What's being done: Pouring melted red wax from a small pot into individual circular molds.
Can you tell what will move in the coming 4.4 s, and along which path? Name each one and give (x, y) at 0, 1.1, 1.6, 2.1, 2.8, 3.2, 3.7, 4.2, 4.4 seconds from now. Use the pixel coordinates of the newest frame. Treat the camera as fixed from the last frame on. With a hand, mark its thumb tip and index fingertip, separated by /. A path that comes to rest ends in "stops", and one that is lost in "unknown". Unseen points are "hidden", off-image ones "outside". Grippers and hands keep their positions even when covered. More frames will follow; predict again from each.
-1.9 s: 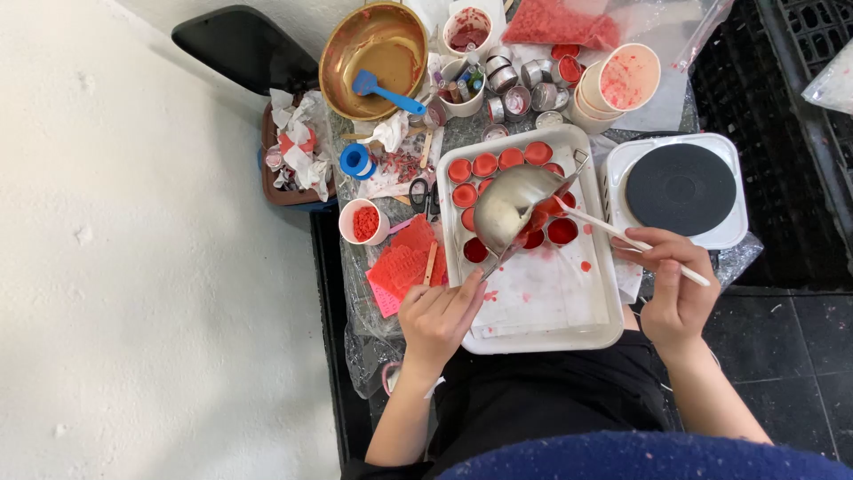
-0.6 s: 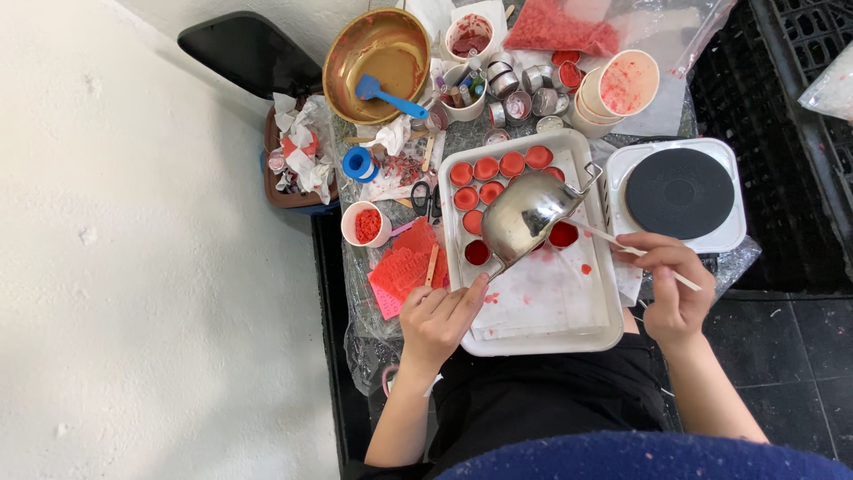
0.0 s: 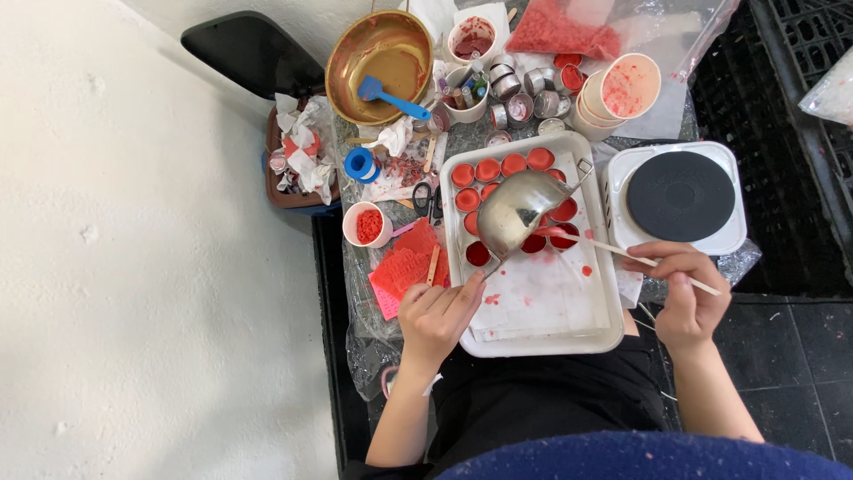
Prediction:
small steel melting pot: (521, 212) (491, 206) (477, 205) (505, 258) (558, 302) (565, 302) (549, 298) (419, 229) (425, 228)
long white wax-coated spoon: (626, 255) (631, 254) (641, 256) (699, 247) (667, 263) (661, 267) (659, 252) (587, 256) (576, 260)
left hand: (478, 283)/(477, 271) (467, 280)/(453, 264) (453, 280)/(435, 260) (447, 320)/(452, 299) (491, 340)/(494, 322) (497, 339)/(500, 321) (472, 324)/(480, 323) (383, 305)/(388, 295) (390, 303)/(398, 293)
right hand: (678, 269)/(653, 270) (693, 257)/(671, 260) (707, 255)/(684, 256) (794, 271)/(758, 272) (758, 267)/(723, 276) (747, 267)/(714, 277) (738, 258)/(719, 258) (635, 262)/(622, 261) (614, 265)/(602, 264)

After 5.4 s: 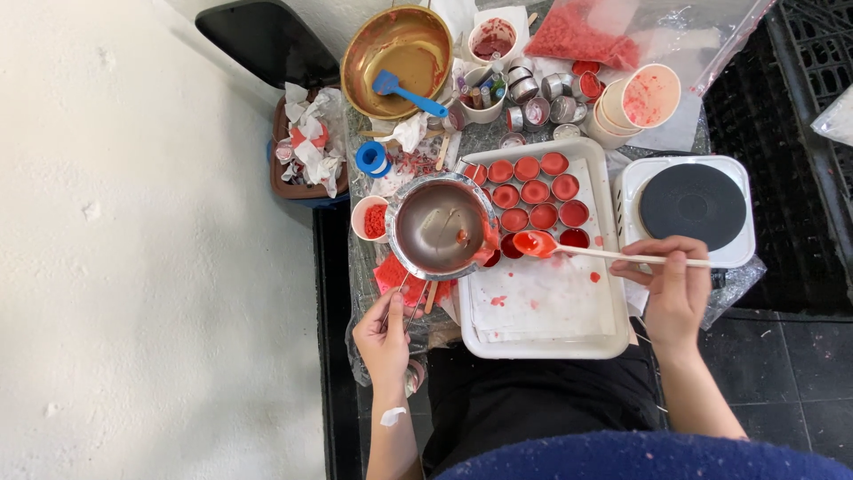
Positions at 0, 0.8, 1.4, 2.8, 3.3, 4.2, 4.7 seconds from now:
long white wax-coated spoon: (609, 255) (668, 271) (649, 270) (599, 254) (621, 236) (611, 249) (571, 259)
right hand: (676, 252)/(662, 244) (735, 287)/(723, 283) (702, 297)/(694, 285) (658, 254)/(645, 247) (672, 248)/(664, 240) (660, 259)/(650, 251) (595, 258)/(592, 251)

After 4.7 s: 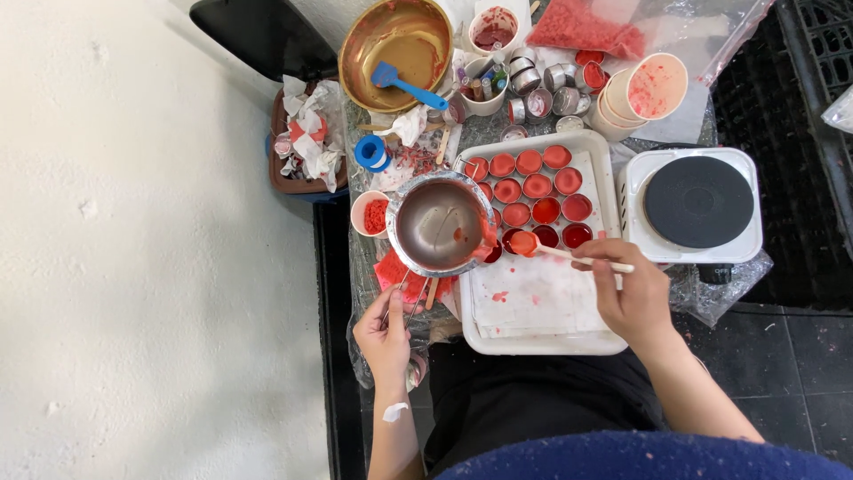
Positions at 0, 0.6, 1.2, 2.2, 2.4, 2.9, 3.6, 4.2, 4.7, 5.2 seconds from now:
small steel melting pot: (440, 224) (439, 224) (437, 224) (442, 225) (441, 227) (438, 227) (434, 226) (437, 224) (448, 232) (544, 289)
long white wax-coated spoon: (570, 256) (592, 248) (671, 247) (672, 259) (650, 259) (658, 250) (681, 241) (648, 236) (674, 242) (708, 277)
left hand: (397, 293)/(402, 284) (396, 293)/(401, 284) (395, 293)/(400, 284) (398, 294)/(403, 284) (398, 295)/(404, 285) (394, 296)/(399, 287) (393, 295)/(399, 285) (394, 294)/(400, 285) (400, 298)/(408, 288) (460, 318)/(472, 317)
right hand: (595, 255)/(592, 248) (651, 242)/(636, 235) (751, 255)/(733, 248) (743, 263)/(727, 257) (713, 260)/(701, 253) (728, 250)/(714, 245) (749, 249)/(730, 245) (689, 254)/(679, 245) (744, 249)/(727, 247) (807, 293)/(766, 293)

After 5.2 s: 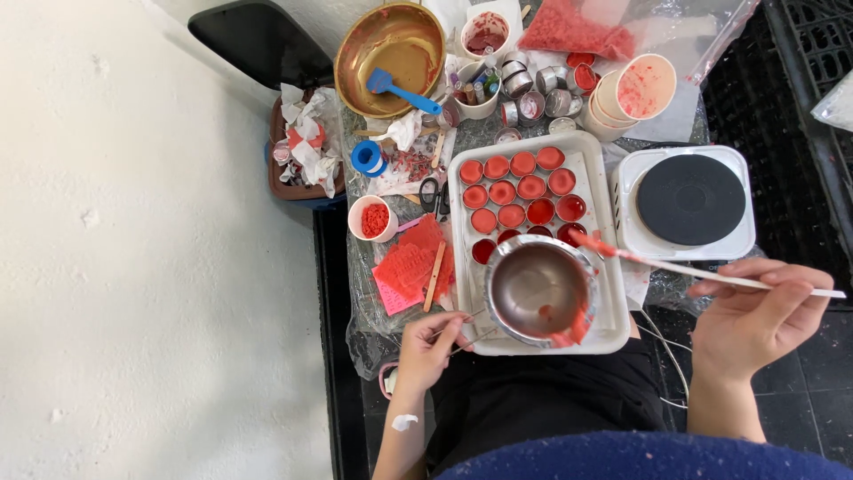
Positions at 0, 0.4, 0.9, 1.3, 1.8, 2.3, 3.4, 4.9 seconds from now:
small steel melting pot: (540, 289) (553, 296) (559, 286) (557, 285) (557, 285) (557, 285) (556, 284) (489, 240)
long white wax-coated spoon: (700, 273) (690, 284) (659, 277) (601, 271) (468, 193) stops
wooden craft stick: (435, 276) (435, 276) (435, 276) (435, 276) (411, 285) (406, 288) (646, 289) (575, 273)
left hand: (458, 320)/(470, 318) (468, 321)/(480, 320) (481, 315)/(485, 311) (477, 296)/(469, 287) (432, 283)/(420, 277) (424, 278)/(417, 267) (501, 336)/(500, 304) (492, 315)/(480, 313)
right hand: (800, 287)/(760, 289) (786, 284)/(746, 289) (727, 265)/(699, 270) (649, 244)/(639, 240) (641, 236)/(699, 195) (644, 266)/(660, 261) (642, 276)/(620, 275) (564, 268)/(560, 254)

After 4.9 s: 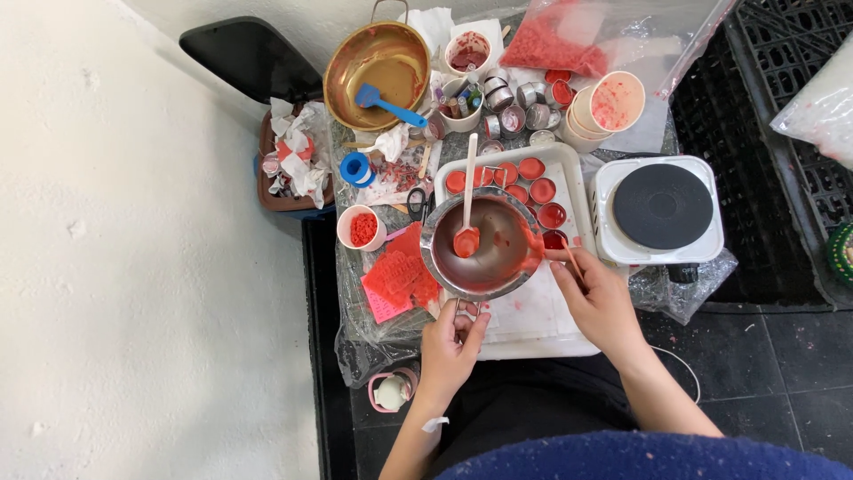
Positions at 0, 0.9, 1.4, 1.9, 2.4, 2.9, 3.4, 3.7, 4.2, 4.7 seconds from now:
wooden craft stick: (573, 261) (556, 259) (549, 262) (560, 259) (554, 264) (556, 263) (551, 262) (546, 264) (560, 257) (560, 248)
right hand: (555, 268)/(551, 255) (554, 269)/(552, 271) (549, 273)/(549, 270) (565, 271)/(556, 261) (558, 274)/(548, 271) (562, 276)/(552, 272) (555, 275)/(544, 273) (550, 277)/(537, 282) (565, 271)/(551, 264) (554, 256)/(556, 237)

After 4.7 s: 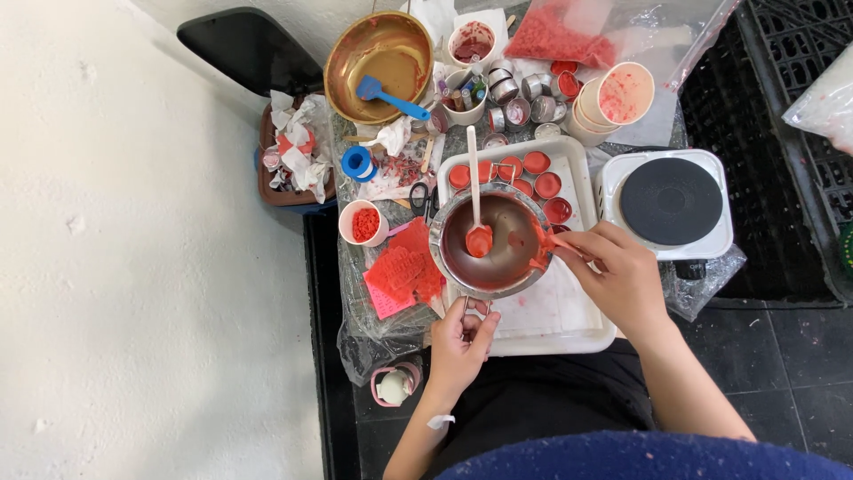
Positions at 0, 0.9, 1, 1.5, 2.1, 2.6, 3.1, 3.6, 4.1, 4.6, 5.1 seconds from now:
small steel melting pot: (489, 240) (499, 242) (498, 242) (494, 240) (496, 240) (499, 242) (504, 245) (513, 247) (521, 250) (521, 249) (501, 241)
wooden craft stick: (562, 245) (537, 252) (539, 249) (564, 241) (555, 251) (569, 237) (535, 235) (528, 230) (584, 230) (576, 239) (580, 259)
left hand: (496, 315)/(487, 314) (502, 317)/(491, 318) (501, 318)/(491, 317) (499, 314)/(489, 312) (498, 313)/(488, 311) (501, 316)/(489, 316) (503, 317)/(491, 316) (508, 319)/(495, 317) (513, 325)/(500, 321) (513, 325)/(500, 320) (505, 315)/(495, 313)
right hand: (556, 253)/(558, 234) (534, 260)/(522, 245) (541, 255)/(527, 239) (571, 259)/(578, 248) (562, 262)/(564, 259) (561, 252)/(565, 230) (545, 241)/(544, 231) (539, 236)/(539, 221) (575, 239)/(572, 219) (568, 248)/(571, 234) (588, 272)/(591, 261)

